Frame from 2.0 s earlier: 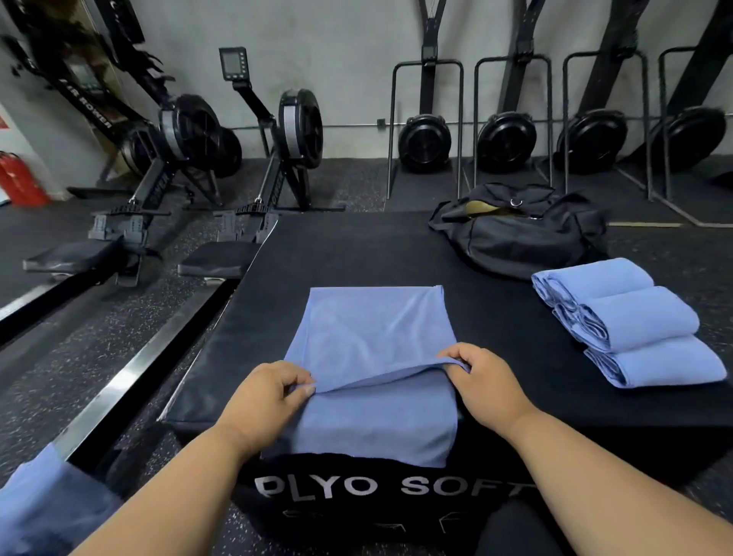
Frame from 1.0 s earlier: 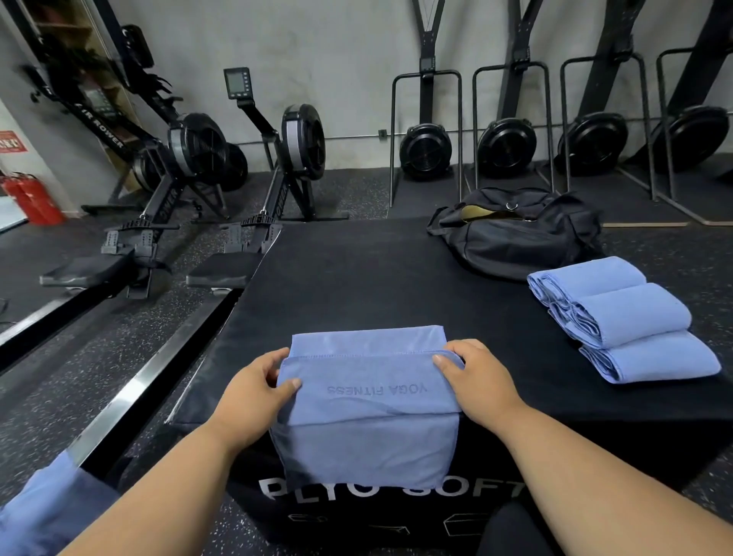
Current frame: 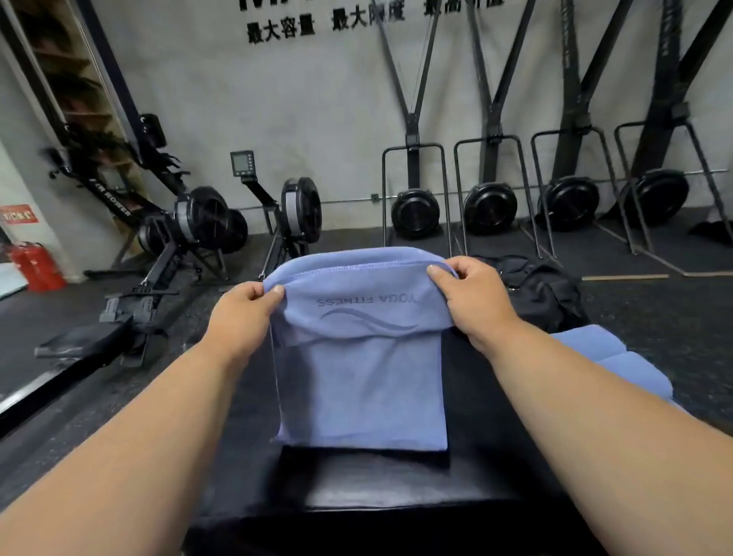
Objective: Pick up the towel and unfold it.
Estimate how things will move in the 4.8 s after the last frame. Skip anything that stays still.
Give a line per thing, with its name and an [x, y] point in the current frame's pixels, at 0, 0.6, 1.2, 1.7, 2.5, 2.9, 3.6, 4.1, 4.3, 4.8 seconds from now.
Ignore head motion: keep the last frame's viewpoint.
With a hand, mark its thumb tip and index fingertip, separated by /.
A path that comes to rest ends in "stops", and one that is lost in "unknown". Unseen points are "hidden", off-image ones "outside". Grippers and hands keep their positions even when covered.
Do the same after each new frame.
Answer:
blue microfiber towel: [361, 347] [367, 469] [362, 415] [367, 414] [358, 403] [357, 400] [356, 401] [359, 406] [359, 421] [345, 433]
left hand: [283, 288]/[267, 313] [277, 484]/[269, 505] [290, 341]/[291, 352] [315, 351]/[307, 346] [301, 340]/[296, 353] [295, 337]/[292, 351] [315, 345]/[312, 349] [308, 350]/[305, 354] [304, 371]/[300, 374] [260, 392]/[265, 383]
right hand: [430, 269]/[434, 282] [452, 457]/[461, 474] [404, 327]/[406, 334] [397, 339]/[401, 347] [400, 330]/[400, 336] [393, 326]/[396, 332] [390, 334]/[387, 331] [399, 333]/[400, 338] [404, 352]/[406, 354] [430, 372]/[424, 355]

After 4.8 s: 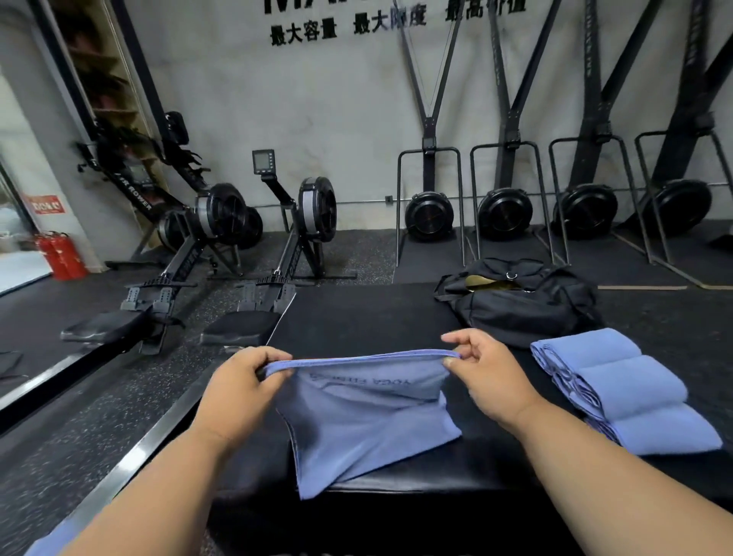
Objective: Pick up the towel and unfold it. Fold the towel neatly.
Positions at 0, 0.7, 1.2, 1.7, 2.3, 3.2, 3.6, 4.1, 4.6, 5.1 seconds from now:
blue microfiber towel: [364, 415] [330, 543] outside outside outside outside outside outside outside outside
left hand: [285, 373]/[291, 365] [168, 399]/[163, 423] [159, 463]/[129, 461] [150, 502]/[128, 498] [107, 553]/[92, 534] [170, 486]/[168, 471] [301, 510]/[280, 499] outside/[292, 528] [272, 535]/[280, 525] [239, 531]/[241, 532]
right hand: [447, 363]/[442, 346] [472, 354]/[460, 359] [468, 398]/[453, 399] [449, 399]/[434, 399] [441, 409]/[428, 407] [435, 425]/[419, 406] [330, 516]/[323, 493] [359, 491]/[308, 479] [328, 538]/[305, 480] [369, 528]/[399, 531]

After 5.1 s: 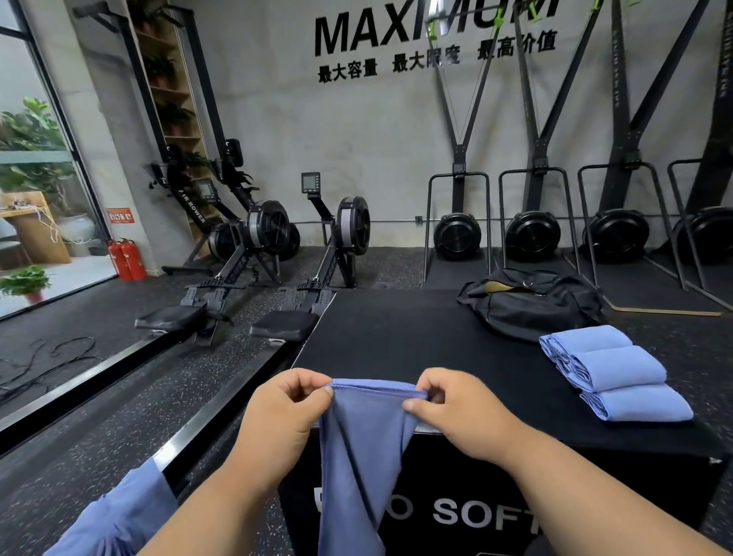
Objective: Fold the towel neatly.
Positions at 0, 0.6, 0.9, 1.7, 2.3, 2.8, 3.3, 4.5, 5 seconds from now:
blue microfiber towel: [361, 464] [381, 432] [378, 454] [382, 337] [393, 365] [392, 378] [395, 379] [394, 386] [396, 380]
left hand: [332, 390]/[334, 389] [326, 360]/[324, 344] [329, 363]/[330, 341] [349, 262]/[354, 252] [359, 403]/[372, 396] [367, 430]/[379, 413] [384, 390]/[390, 394] [412, 357]/[407, 339] [403, 438]/[403, 403]
right hand: [406, 404]/[425, 408] [414, 369]/[405, 324] [417, 374]/[402, 338] [417, 271]/[410, 257] [429, 408]/[409, 400] [421, 428]/[403, 409] [415, 404]/[408, 392] [413, 418]/[405, 392] [428, 413]/[414, 389]

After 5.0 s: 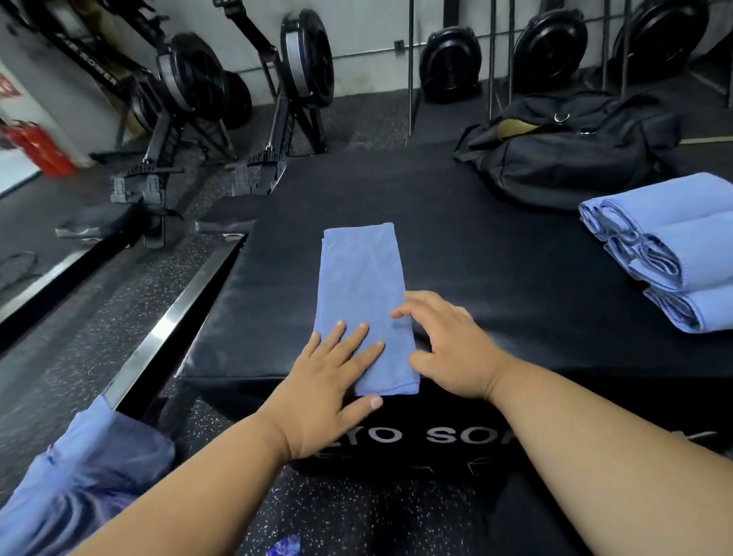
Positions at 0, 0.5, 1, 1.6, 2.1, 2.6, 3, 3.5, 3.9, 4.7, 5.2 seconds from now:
blue microfiber towel: [364, 307] [361, 312] [353, 307] [354, 305] [354, 307] [352, 307] [349, 307] [351, 326] [353, 322] [354, 348] [357, 344]
left hand: [379, 398]/[378, 339] [318, 384]/[340, 354] [317, 336]/[315, 356] [313, 326]/[314, 334] [316, 335]/[303, 322] [339, 377]/[339, 327] [322, 350]/[326, 357] [314, 323]/[311, 323] [333, 349]/[334, 324] [332, 369]/[323, 368] [316, 319]/[307, 331]
right hand: [416, 354]/[394, 317] [413, 375]/[391, 351] [409, 327]/[424, 348] [401, 318]/[402, 295] [400, 322]/[400, 311] [393, 365]/[381, 328] [414, 342]/[386, 331] [409, 327]/[397, 305] [410, 324]/[387, 314] [414, 355]/[398, 348] [395, 310]/[397, 304]

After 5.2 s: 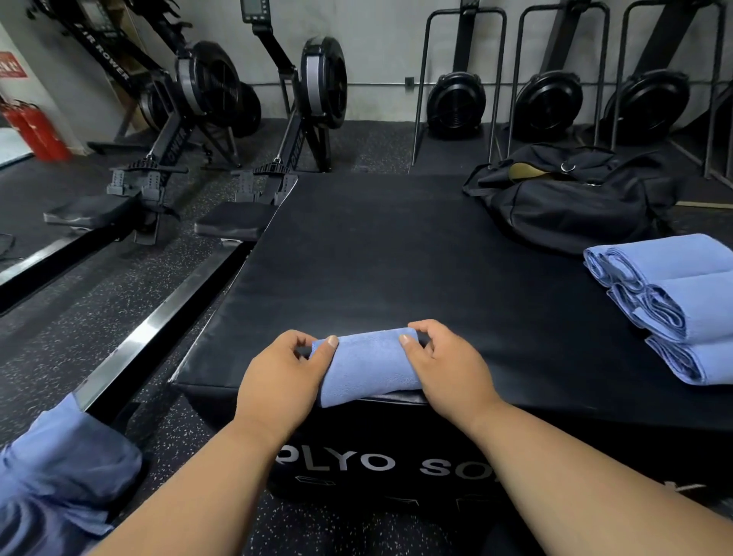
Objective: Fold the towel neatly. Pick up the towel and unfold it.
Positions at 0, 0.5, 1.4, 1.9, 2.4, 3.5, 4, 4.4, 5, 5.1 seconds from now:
blue microfiber towel: [369, 365] [363, 365] [500, 361] [543, 301] [664, 241] [630, 256] stops
blue microfiber towel: [64, 468] [64, 468] [64, 468] [64, 468] [64, 468] [64, 468] [64, 468] [64, 468] outside outside
left hand: [330, 335]/[318, 347] [339, 349]/[319, 375] [535, 348]/[507, 316] [613, 283]/[584, 291] [727, 218]/[706, 235] [494, 276]/[491, 282] [153, 406]/[159, 407] outside [59, 502]/[49, 465] [56, 503]/[52, 460]
right hand: [408, 334]/[409, 328] [399, 341]/[422, 364] [586, 331]/[605, 304] [723, 320]/[721, 299] [640, 342]/[638, 354] [567, 361]/[569, 368] [299, 433]/[298, 437] [77, 467]/[84, 447] [144, 418]/[173, 389] [146, 418]/[177, 389]

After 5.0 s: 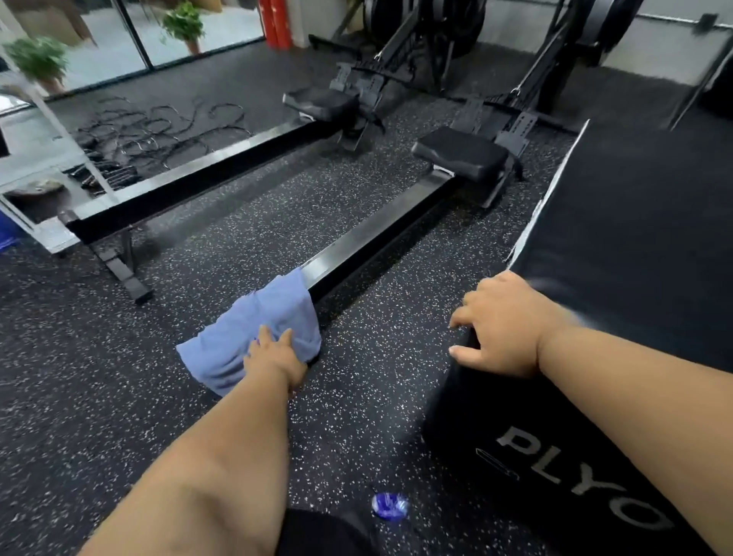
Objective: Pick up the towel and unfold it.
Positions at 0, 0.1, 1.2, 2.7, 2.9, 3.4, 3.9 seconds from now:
blue microfiber towel: [254, 330] [253, 326] [277, 326] [328, 321] [415, 424] outside hidden
left hand: [297, 364]/[290, 327] [291, 362]/[289, 323] [247, 297]/[236, 293] [279, 216]/[252, 176] [352, 238]/[321, 179] unknown
right hand: [445, 349]/[449, 323] [445, 348]/[452, 324] [449, 349]/[455, 324] [459, 364]/[448, 326] [456, 469]/[451, 390] outside outside

